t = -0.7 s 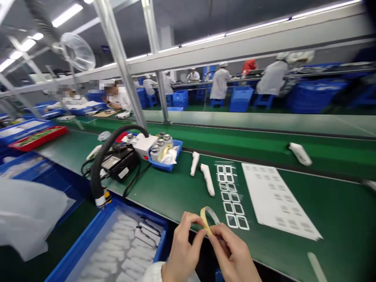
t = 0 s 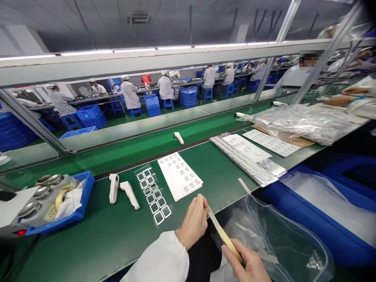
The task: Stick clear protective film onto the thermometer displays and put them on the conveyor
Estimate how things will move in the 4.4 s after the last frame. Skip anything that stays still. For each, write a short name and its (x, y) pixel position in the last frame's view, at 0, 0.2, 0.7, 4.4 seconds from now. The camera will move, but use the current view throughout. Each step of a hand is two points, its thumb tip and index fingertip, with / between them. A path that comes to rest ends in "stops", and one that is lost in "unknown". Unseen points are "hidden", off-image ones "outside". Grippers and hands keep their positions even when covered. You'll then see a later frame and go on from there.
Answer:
roll of yellowish masking tape: (207, 238) (228, 236) (223, 231) hidden
strip of masking tape: (214, 219) (211, 211) (208, 209) (207, 206)
left hand: (204, 208)/(206, 211) (202, 201)/(204, 202) (200, 199)/(204, 199) (123, 215)/(127, 218)

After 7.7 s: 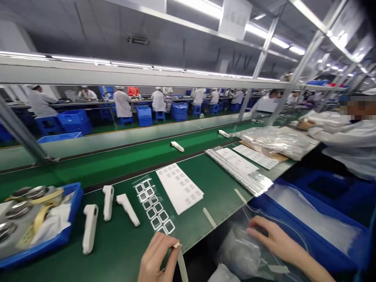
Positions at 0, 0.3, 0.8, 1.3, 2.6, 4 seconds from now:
strip of masking tape: hidden (208, 263) (211, 256) (220, 243) (214, 232) (221, 236)
clear plastic bag: (253, 249) (263, 249) (256, 257) (254, 257) stops
right hand: (246, 224)/(249, 228) (269, 254)/(268, 240) (223, 243)/(216, 230) (221, 247)/(214, 240) (217, 242)/(211, 230) (210, 251)/(208, 229)

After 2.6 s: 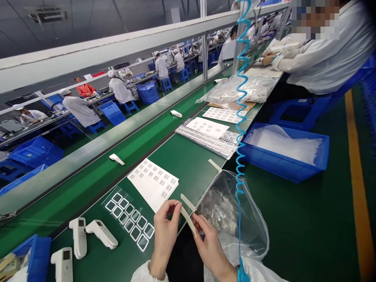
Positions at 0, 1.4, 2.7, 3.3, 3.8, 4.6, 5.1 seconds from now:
strip of masking tape: (188, 219) (201, 215) (195, 213) (191, 209) stops
clear plastic bag: (230, 215) (232, 219) (229, 224) (233, 222) (233, 219) stops
left hand: (180, 204)/(181, 206) (190, 204)/(189, 203) (191, 225)/(192, 226) (188, 218)/(193, 225) (186, 218)/(191, 224) (185, 218)/(187, 219) (185, 217)/(188, 220)
right hand: (195, 225)/(188, 216) (194, 232)/(189, 213) (191, 231)/(194, 226) (198, 217)/(198, 224) (196, 217)/(201, 226) (195, 213)/(195, 218) (196, 218)/(198, 223)

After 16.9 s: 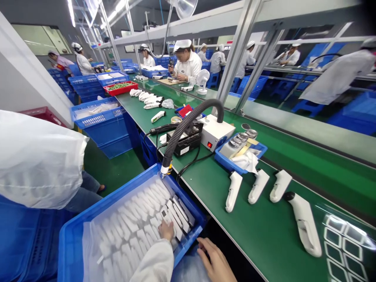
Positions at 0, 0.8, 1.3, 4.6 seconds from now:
white infrared thermometer: (167, 220) (168, 218) (176, 225) hidden
white infrared thermometer: (258, 186) (258, 186) (260, 200) hidden
left hand: (173, 219)/(170, 217) (172, 219)/(170, 223) (202, 212)/(203, 204) unknown
right hand: (201, 248)/(196, 239) (240, 248)/(228, 241) (266, 204)/(253, 202) (354, 236)/(322, 218)

